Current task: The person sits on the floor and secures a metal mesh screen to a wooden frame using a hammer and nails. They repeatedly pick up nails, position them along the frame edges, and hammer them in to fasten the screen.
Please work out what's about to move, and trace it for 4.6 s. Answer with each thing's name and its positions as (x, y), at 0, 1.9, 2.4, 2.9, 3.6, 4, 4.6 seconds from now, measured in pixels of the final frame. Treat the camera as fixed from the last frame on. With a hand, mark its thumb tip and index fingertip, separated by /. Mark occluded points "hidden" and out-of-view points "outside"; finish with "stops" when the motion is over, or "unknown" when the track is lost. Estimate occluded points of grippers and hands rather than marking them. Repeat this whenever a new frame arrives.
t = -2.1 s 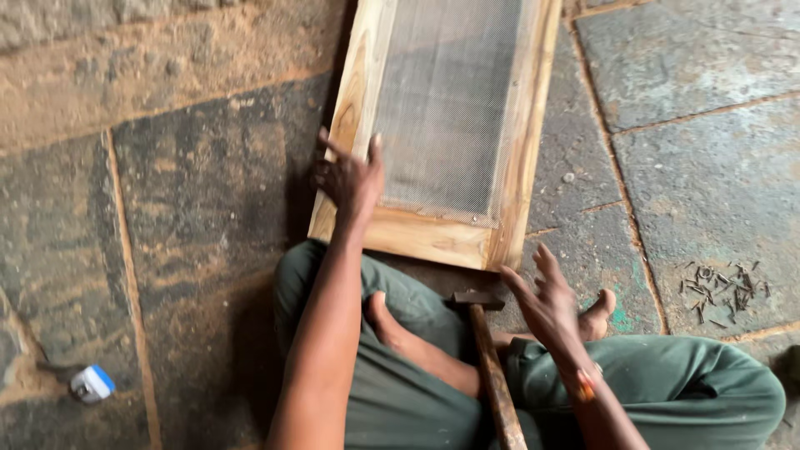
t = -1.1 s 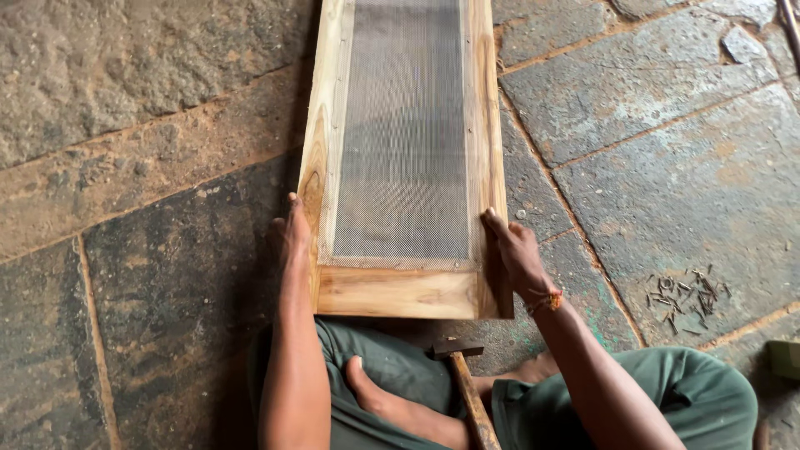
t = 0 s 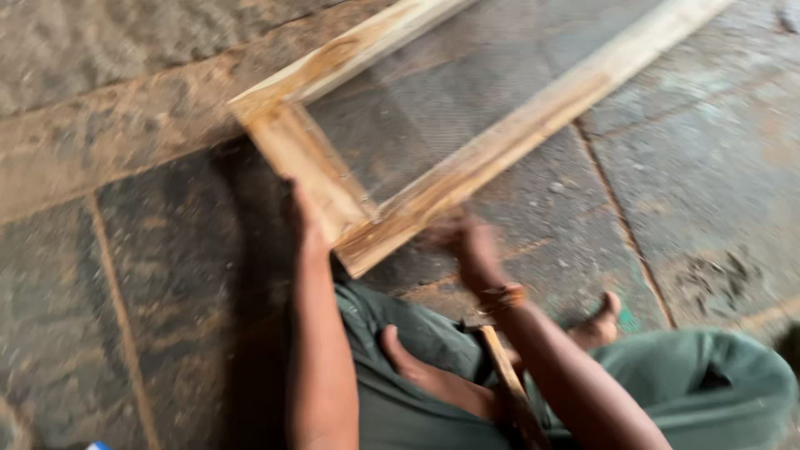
wooden frame with mesh screen: (500, 63) (488, 137) stops
small metal nail: hidden hidden hidden hidden hidden (751, 239) (725, 295)
right hand: (467, 204)/(442, 224) (738, 254)/(741, 247) (757, 255)/(756, 249) (768, 252)/(766, 248) (764, 242)/(761, 244) (752, 242)/(762, 251) (732, 297)/(731, 296)

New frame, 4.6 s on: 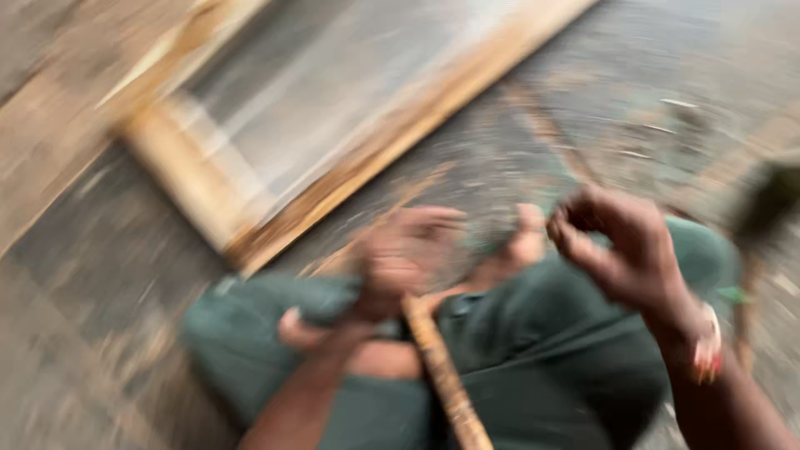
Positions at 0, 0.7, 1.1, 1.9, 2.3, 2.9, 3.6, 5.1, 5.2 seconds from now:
small metal nail: (554, 222) (210, 205) (195, 165) (213, 166) (213, 165) (213, 167) (210, 168) (218, 167) (225, 167)
left hand: (431, 230)/(431, 217) (233, 193)/(246, 198) (218, 162)/(225, 166) (236, 161)/(245, 166) (236, 161)/(244, 167) (237, 162)/(243, 168) (234, 162)/(241, 168) (246, 168)/(243, 172) (251, 169)/(249, 172)
right hand: (560, 223)/(562, 222) (295, 221)/(299, 207) (261, 176)/(250, 158) (269, 172)/(256, 171) (268, 171)/(254, 168) (264, 173)/(248, 168) (268, 171)/(251, 167) stops

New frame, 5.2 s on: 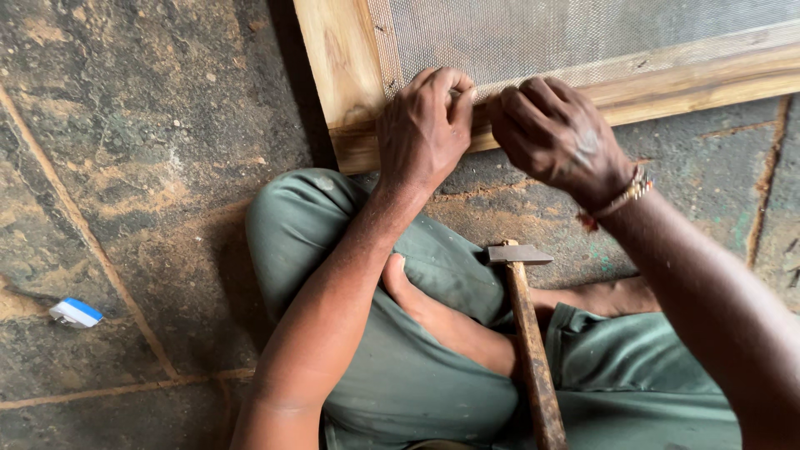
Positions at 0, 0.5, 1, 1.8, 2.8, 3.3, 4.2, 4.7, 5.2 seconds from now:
wooden-handled hammer: (532, 350) (558, 378) (584, 171) (571, 194) (539, 179) (568, 159) (573, 190) (546, 180) (549, 185)
small metal nail: (474, 91) (479, 114) (479, 115) (478, 119) (461, 84) (461, 84) hidden hidden hidden
left hand: (467, 95)/(461, 97) (472, 110)/(467, 110) (469, 109)/(466, 109) (470, 110)/(465, 111) outside outside outside outside unknown
right hand: (500, 126)/(497, 110) (519, 326)/(531, 309) (566, 218)/(598, 137) (561, 228)/(570, 165) (536, 229)/(554, 159) (546, 224)/(569, 155) (577, 236)/(582, 160) (544, 221)/(554, 171) (545, 222)/(547, 178)

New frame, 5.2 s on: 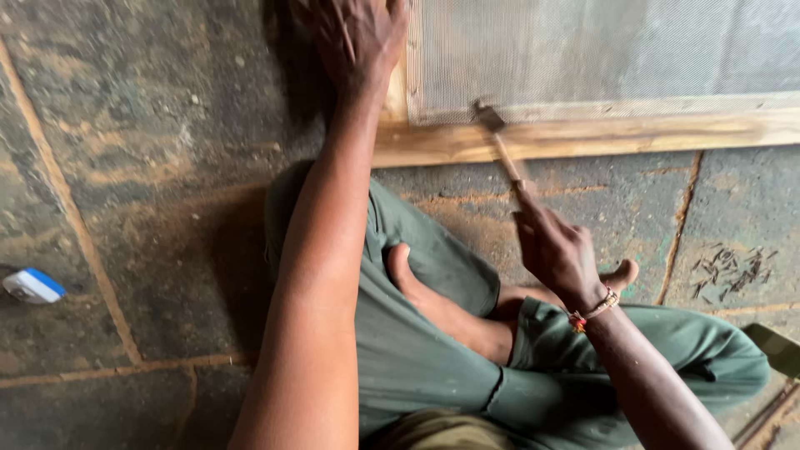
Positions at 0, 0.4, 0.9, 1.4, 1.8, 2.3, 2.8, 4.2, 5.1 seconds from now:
wooden frame with mesh screen: (600, 44) (600, 44) (653, 44) (665, 43) (647, 43) (649, 20) (622, 70) (503, 63) (554, 52)
wooden-handled hammer: (522, 194) (530, 225) (503, 301) stops
right hand: (522, 220)/(529, 185) (529, 266)/(544, 222) (608, 251)/(612, 228) outside (798, 142)/outside (798, 132)/(775, 130) (678, 188)/(661, 188) (778, 196)/(790, 198) (735, 302)/(741, 298)

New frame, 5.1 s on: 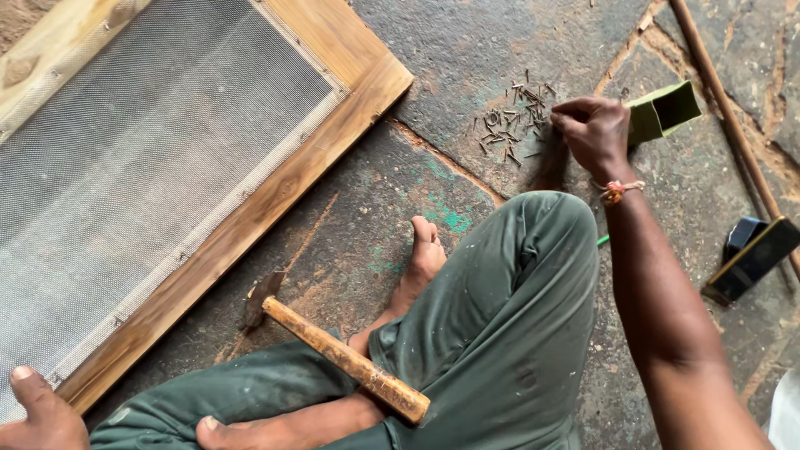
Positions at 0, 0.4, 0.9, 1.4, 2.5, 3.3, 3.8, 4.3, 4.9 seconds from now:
wooden frame with mesh screen: (131, 175) (131, 175) (131, 175) (131, 175) (64, 279) (108, 266) stops
small metal nail: hidden (536, 105) (529, 111) (325, 294) (214, 260) (260, 207) stops
left hand: (28, 375)/(45, 388) (33, 376)/(4, 408) (35, 392)/outside (321, 303)/(309, 279) (224, 253)/(228, 247) (264, 204)/(266, 206) (264, 199)/(267, 203) stops
right hand: (556, 113)/(556, 105) (539, 107)/(543, 110) (532, 110)/(540, 108) (345, 292)/(342, 279) (373, 148)/(394, 135) (304, 208)/(293, 181) (303, 210)/(283, 203) (310, 215)/(286, 208) (302, 214)/(290, 206)

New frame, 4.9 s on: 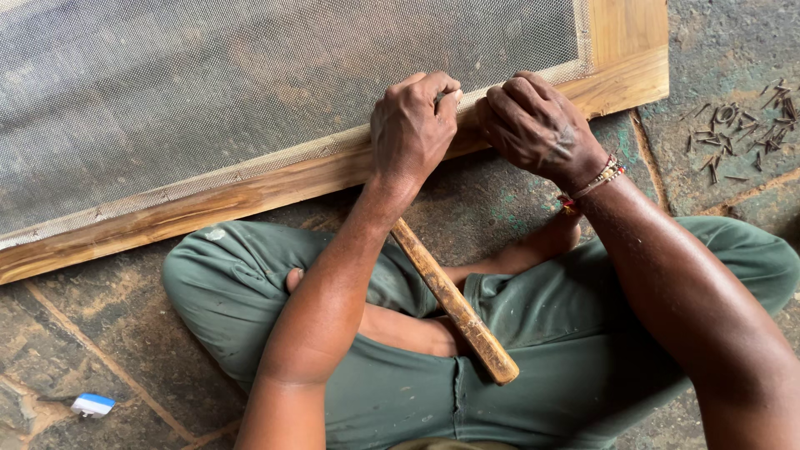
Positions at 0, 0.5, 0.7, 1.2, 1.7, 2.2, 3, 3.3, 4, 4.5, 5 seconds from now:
wooden-handled hammer: (444, 289) (444, 289) (444, 289) (444, 289) (444, 289) (504, 346) (514, 205) (519, 200) (512, 189) (519, 207) (517, 200)
small metal nail: (459, 94) (457, 99) (458, 100) (459, 99) (462, 107) (460, 114) (455, 113) (448, 117) (448, 117) (448, 117) hidden
left hand: (454, 89)/(452, 91) (451, 94)/(450, 96) (449, 93)/(451, 98) (454, 95)/(454, 100) (457, 105)/(457, 103) (452, 113)/(455, 109) (452, 113)/(449, 110) (426, 101)/(429, 93) (388, 88)/(365, 60) (383, 93)/(362, 75) (380, 92)/(358, 73)
right hand: (484, 127)/(481, 112) (482, 126)/(482, 111) (483, 128)/(486, 114) (483, 130)/(484, 117) (474, 186)/(480, 166) (481, 354)/(479, 316) (501, 253)/(513, 198) (503, 254)/(521, 202) (494, 242)/(503, 196) (502, 250)/(508, 197) (497, 240)/(489, 175)

